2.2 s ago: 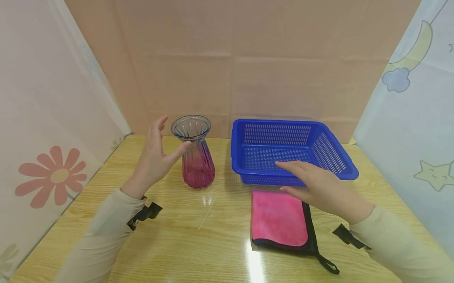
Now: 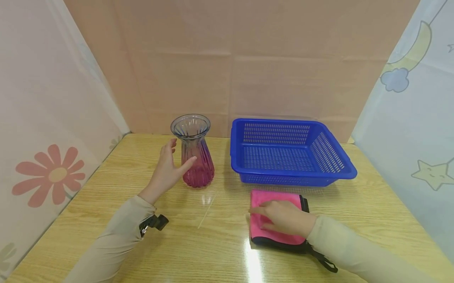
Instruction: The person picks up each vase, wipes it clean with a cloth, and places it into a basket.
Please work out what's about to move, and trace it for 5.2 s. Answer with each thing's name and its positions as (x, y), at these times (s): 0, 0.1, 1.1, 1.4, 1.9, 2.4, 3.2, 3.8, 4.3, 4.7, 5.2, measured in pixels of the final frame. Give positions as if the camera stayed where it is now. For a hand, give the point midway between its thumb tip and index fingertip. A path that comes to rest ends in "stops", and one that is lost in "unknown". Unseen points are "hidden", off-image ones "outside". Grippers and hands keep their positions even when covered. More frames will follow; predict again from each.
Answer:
pink cloth with black trim: (279, 220) (279, 220) (279, 220) (280, 220) (278, 217) (270, 214) (261, 210) (257, 209) (253, 206) (248, 203) (241, 196)
left hand: (186, 148) (186, 148) (186, 147) (187, 147) (187, 146) (190, 146) (192, 147) (193, 150) (193, 151) (192, 154) (191, 156)
right hand: (259, 222) (259, 221) (258, 223) (259, 223) (264, 216) (264, 210) (262, 205) (259, 201) (260, 200) (256, 196) (252, 192)

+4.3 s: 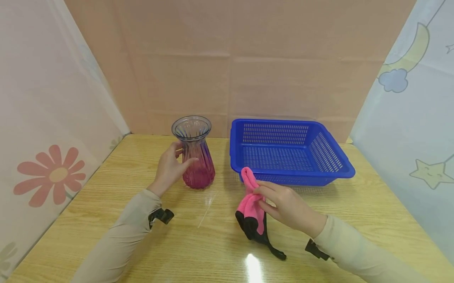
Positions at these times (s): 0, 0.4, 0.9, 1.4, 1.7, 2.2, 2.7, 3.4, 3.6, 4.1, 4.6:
pink cloth with black trim: (251, 205) (247, 202) (239, 196) (232, 189) (227, 184) (224, 177) (219, 168) (214, 162) (212, 162) (209, 161) (209, 161)
right hand: (259, 199) (254, 195) (251, 191) (245, 183) (240, 177) (235, 169) (229, 160) (224, 153) (221, 152) (218, 152) (217, 152)

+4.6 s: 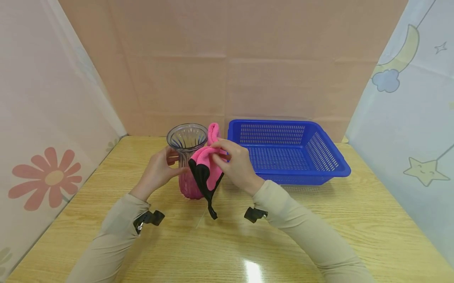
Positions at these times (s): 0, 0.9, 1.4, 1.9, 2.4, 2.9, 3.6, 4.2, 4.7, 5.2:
pink cloth with black trim: (206, 161) (206, 163) (205, 165) (204, 170) (205, 175) (207, 179) (209, 184) (210, 184) (206, 179) (204, 173)
right hand: (215, 152) (213, 153) (210, 154) (207, 159) (208, 164) (210, 168) (213, 175) (212, 175) (210, 168) (208, 161)

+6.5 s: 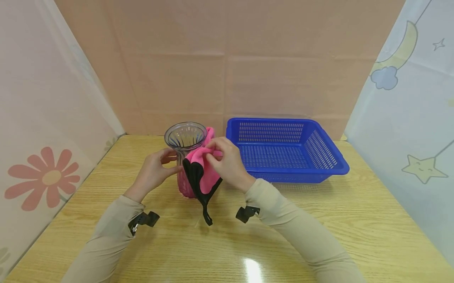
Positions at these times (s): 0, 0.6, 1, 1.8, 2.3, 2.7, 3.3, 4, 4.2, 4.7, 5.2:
pink cloth with black trim: (203, 165) (203, 172) (206, 178) (207, 182) (203, 171) (205, 163) (206, 156) (205, 161) (204, 163) (203, 167) (204, 170)
right hand: (208, 153) (207, 162) (209, 167) (211, 171) (207, 159) (211, 150) (214, 144) (212, 149) (210, 151) (207, 155) (207, 159)

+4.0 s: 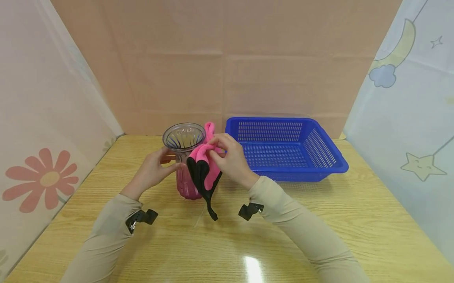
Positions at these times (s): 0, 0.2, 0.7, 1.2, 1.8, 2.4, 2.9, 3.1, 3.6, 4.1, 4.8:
pink cloth with black trim: (204, 161) (203, 163) (202, 167) (203, 170) (203, 174) (205, 178) (206, 180) (205, 179) (203, 171) (204, 163) (202, 166)
right hand: (211, 149) (209, 151) (206, 155) (206, 159) (207, 164) (208, 167) (209, 169) (208, 168) (206, 159) (209, 150) (206, 154)

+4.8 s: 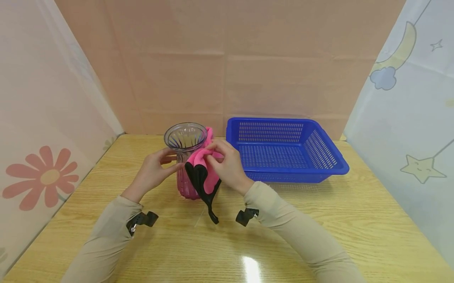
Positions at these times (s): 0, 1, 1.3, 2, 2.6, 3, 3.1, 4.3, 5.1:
pink cloth with black trim: (204, 166) (205, 175) (206, 179) (208, 181) (204, 171) (204, 165) (204, 164) (203, 165) (204, 173)
right hand: (208, 154) (207, 164) (209, 167) (210, 169) (206, 159) (209, 153) (210, 152) (208, 153) (205, 161)

